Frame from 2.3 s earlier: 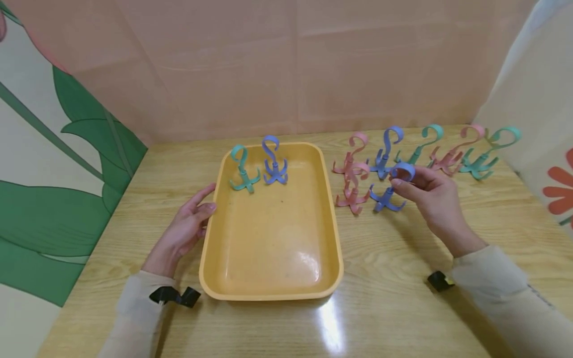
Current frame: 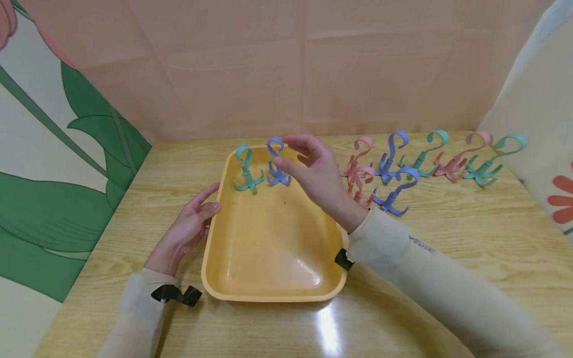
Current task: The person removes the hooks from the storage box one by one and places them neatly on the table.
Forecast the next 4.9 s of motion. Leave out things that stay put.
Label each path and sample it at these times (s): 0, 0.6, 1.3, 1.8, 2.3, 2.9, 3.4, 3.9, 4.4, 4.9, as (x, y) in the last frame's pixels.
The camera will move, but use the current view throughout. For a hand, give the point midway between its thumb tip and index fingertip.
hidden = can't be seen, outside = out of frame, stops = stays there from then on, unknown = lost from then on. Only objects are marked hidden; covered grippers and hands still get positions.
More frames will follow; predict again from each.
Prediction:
blue plastic hook: (278, 164) (278, 164) (278, 164) (277, 164) (277, 166) (276, 170) (275, 174) (271, 178) (293, 183) (329, 189)
right hand: (289, 150) (283, 140) (281, 142) (278, 149) (280, 152) (280, 153) (278, 157) (275, 158) (297, 164) (340, 171)

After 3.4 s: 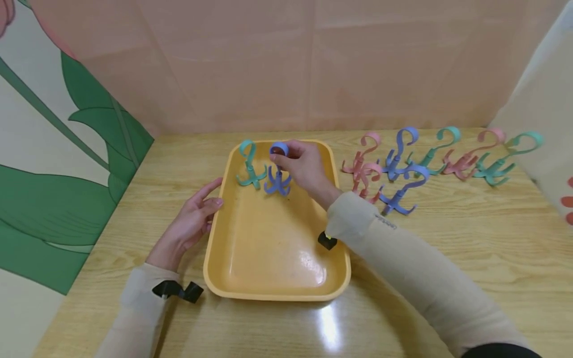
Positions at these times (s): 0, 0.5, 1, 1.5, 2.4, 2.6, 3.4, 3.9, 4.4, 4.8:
blue plastic hook: (278, 171) (275, 175) (297, 181) (336, 189) (427, 206) (444, 207) (455, 198) (446, 197) stops
right hand: (282, 153) (279, 155) (302, 161) (347, 169) (445, 186) (464, 185) (471, 178) (462, 177) (459, 183) (467, 176)

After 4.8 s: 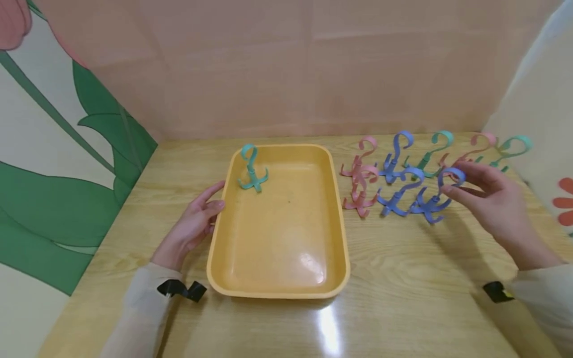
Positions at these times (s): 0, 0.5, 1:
right hand: (461, 177) (429, 161) unknown

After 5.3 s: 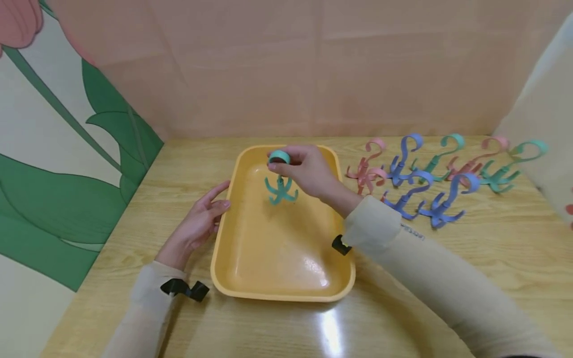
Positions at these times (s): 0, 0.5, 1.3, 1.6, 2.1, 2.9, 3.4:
green plastic hook: (280, 180) (304, 192) (385, 205) (418, 215) (477, 225) (508, 211) hidden
right hand: (278, 163) (304, 175) (398, 188) (435, 196) (502, 203) (530, 190) unknown

